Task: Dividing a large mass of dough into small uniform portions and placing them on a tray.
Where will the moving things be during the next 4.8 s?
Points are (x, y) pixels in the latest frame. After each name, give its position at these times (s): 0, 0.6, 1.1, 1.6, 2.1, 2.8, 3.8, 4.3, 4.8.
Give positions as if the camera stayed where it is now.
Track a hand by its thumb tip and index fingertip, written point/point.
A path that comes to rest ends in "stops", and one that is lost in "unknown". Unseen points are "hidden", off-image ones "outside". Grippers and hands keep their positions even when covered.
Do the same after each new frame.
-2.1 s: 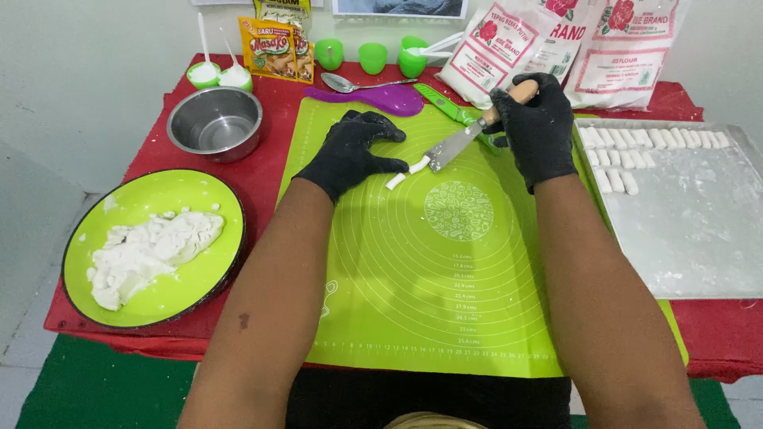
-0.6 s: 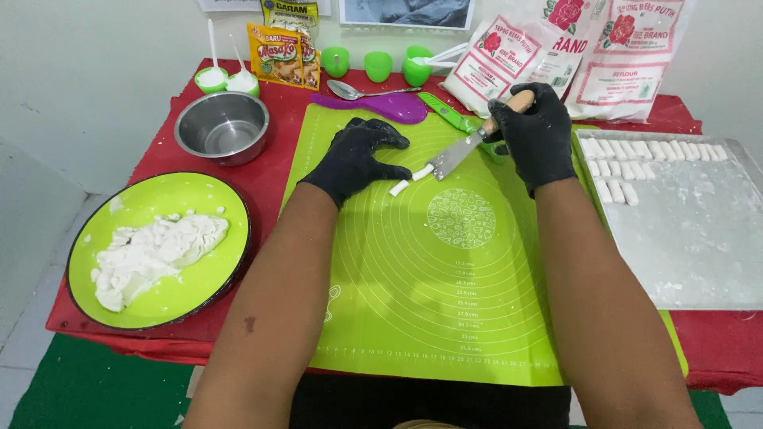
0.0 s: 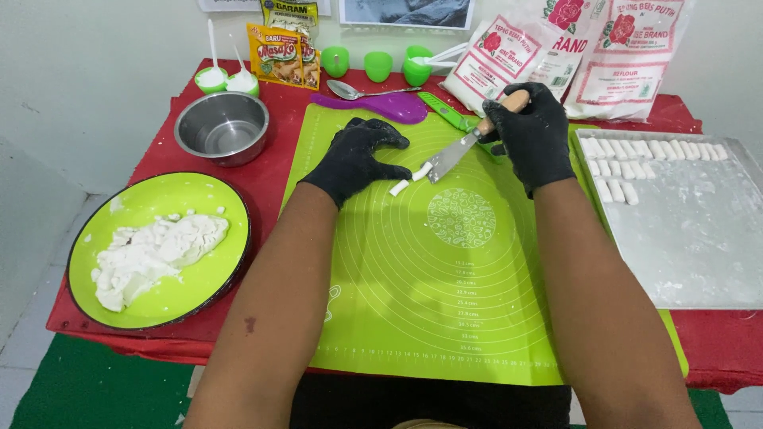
metal scraper with wooden handle: (473, 136) (474, 137) (475, 137) (470, 144) (468, 143) (467, 143) (468, 143) (467, 142) (491, 107)
small white dough piece: (422, 172) (422, 172) (422, 172) (422, 172) (422, 172) (422, 172) (419, 168) (418, 166) (436, 109)
left hand: (408, 176)/(404, 146) (409, 177)/(406, 144) (408, 175)/(404, 145) (408, 175)/(403, 146) (408, 176)/(403, 147) (408, 175)/(404, 147) (407, 174)/(402, 145) (408, 173)/(403, 144) (402, 139)/(399, 134)
right hand: (488, 100)/(504, 93) (488, 105)/(502, 101) (492, 102)/(507, 97) (484, 109)/(498, 107) (477, 110)/(488, 112) (476, 111)/(489, 110) (477, 113)/(488, 116) (473, 114)/(483, 117) (516, 86)/(519, 99)

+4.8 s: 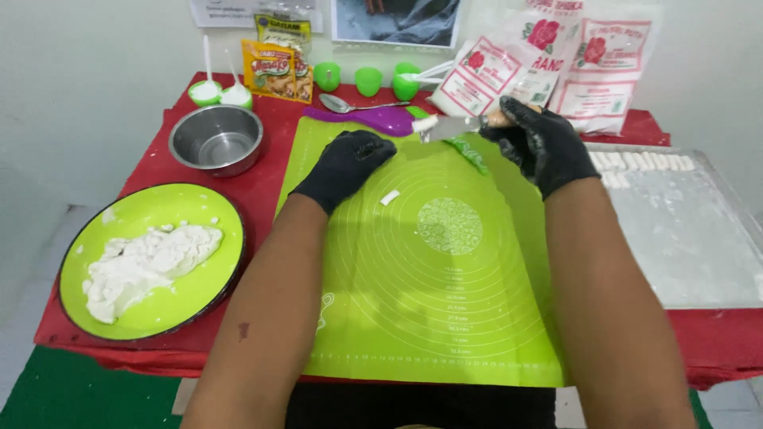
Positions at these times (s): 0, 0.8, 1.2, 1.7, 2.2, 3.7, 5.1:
metal scraper with wooden handle: (476, 122) (681, 224) (690, 234) (662, 231) (643, 232) (653, 239) (665, 248)
small white dough piece: (424, 123) (666, 177) (700, 174) (673, 179) (652, 180) (644, 193) (632, 200)
left hand: (392, 151)/(389, 146) (498, 148)/(491, 148) (668, 256)/(660, 283) (672, 242)/(674, 259) (657, 238)/(641, 251) (687, 244)/(664, 269) (683, 260)/(685, 295)
right hand: (499, 103)/(501, 114) (719, 254)/(699, 233) (693, 269)/(705, 254) (719, 258)/(720, 237) (688, 194)/(692, 166) (649, 205)/(647, 185) (643, 210)/(637, 203)

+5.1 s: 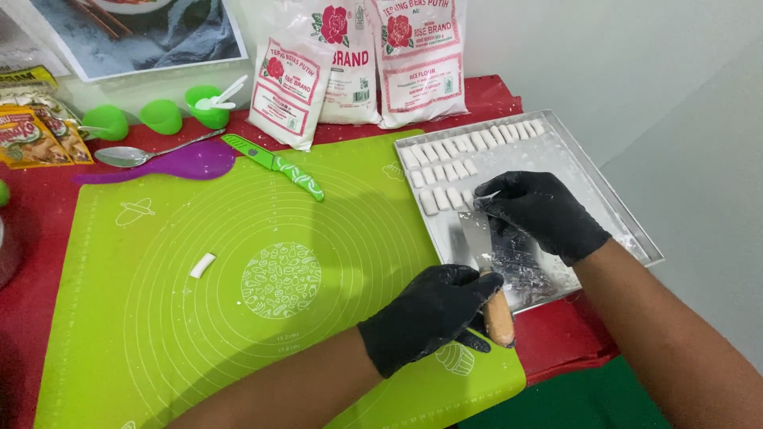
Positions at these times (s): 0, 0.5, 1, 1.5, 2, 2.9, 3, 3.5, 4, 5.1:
metal scraper with wooden handle: (485, 266) (428, 258) (425, 251) (426, 252) (428, 252) (428, 254) (428, 252) (416, 236) (256, 186) (246, 200)
left hand: (502, 277)/(510, 317) (444, 263)/(449, 293) (442, 260)/(444, 273) (443, 263)/(447, 277) (445, 264)/(448, 276) (443, 264)/(446, 276) (445, 264)/(448, 276) (429, 246)/(432, 258) (278, 208)/(290, 197) (182, 284)/(170, 242)
right hand: (483, 205)/(478, 197) (487, 210)/(479, 181) (490, 206)/(485, 188) (480, 205)/(476, 185) (480, 199)/(475, 180) (479, 198)/(474, 178) (481, 197)/(474, 179) (478, 188)/(477, 159) (284, 237)/(283, 190) (248, 159)/(261, 172)

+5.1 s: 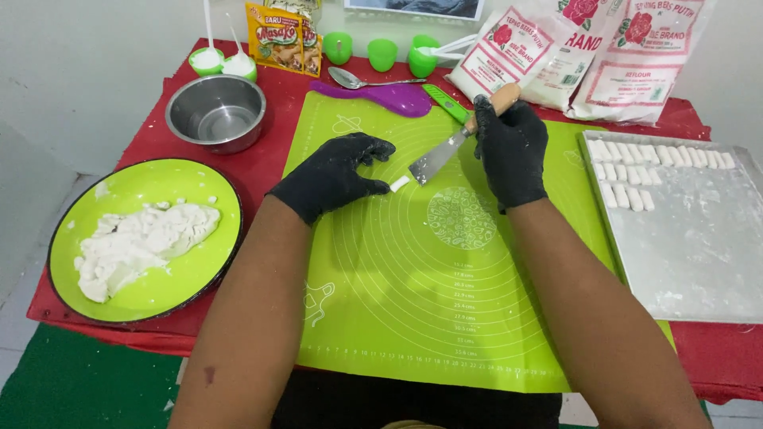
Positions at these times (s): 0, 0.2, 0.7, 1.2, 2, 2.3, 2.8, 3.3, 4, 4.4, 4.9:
right hand: (484, 100)/(484, 115) (475, 104)/(475, 117) (471, 103)/(470, 119) (470, 103)/(470, 119) (485, 91)/(479, 106) (474, 100)/(473, 119) (483, 94)/(477, 110) (473, 98)/(473, 115) (461, 110)/(461, 132) stops

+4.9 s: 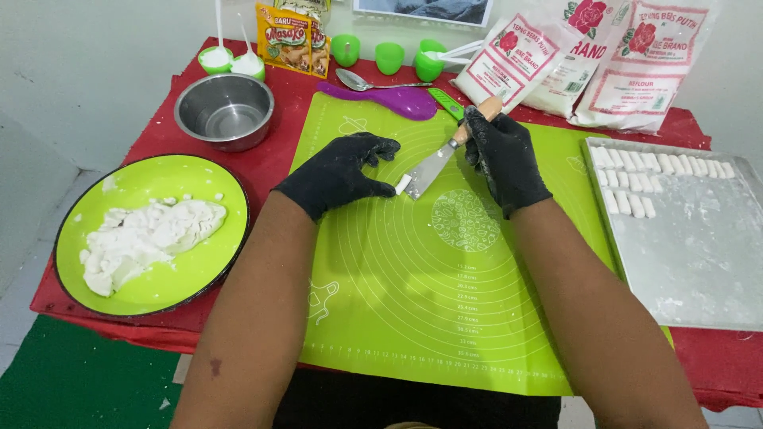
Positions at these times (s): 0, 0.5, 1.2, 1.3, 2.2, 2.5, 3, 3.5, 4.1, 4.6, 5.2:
metal scraper with wooden handle: (452, 144) (452, 147) (455, 145) (461, 142) outside outside (752, 213) outside outside outside outside
small white dough piece: (403, 184) (404, 184) (406, 175) (409, 171) (740, 150) outside (752, 160) outside outside outside outside
left hand: (398, 194)/(395, 151) (394, 191)/(392, 150) (399, 175)/(392, 144) (396, 148)/(393, 130) (614, 250)/(605, 243) (690, 280)/(730, 266) outside/(751, 251) outside outside outside outside
right hand: (467, 112)/(465, 131) (464, 114)/(464, 138) (472, 116)/(469, 141) (481, 111)/(474, 135) outside outside outside outside outside outside outside

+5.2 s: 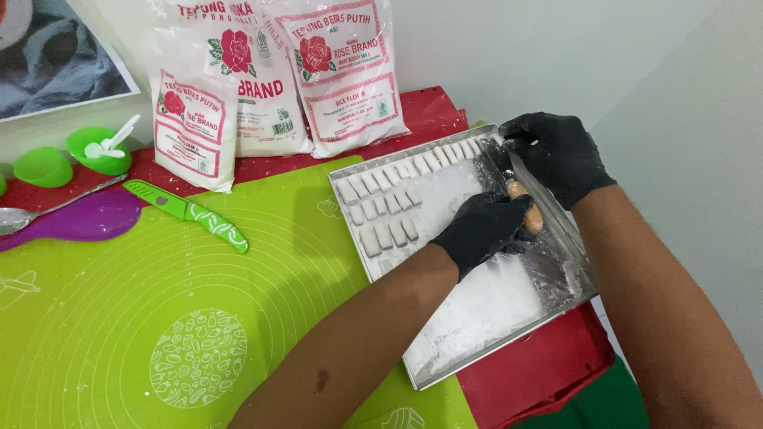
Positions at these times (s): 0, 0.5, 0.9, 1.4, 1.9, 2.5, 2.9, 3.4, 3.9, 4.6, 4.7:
metal scraper with wooden handle: (509, 178) (509, 176) (509, 177) (515, 195) (504, 209) stops
left hand: (533, 196)/(525, 209) (527, 194)/(520, 208) (527, 195)/(520, 210) (538, 215)/(533, 234) (524, 232)/(519, 247) (527, 234)/(518, 247) stops

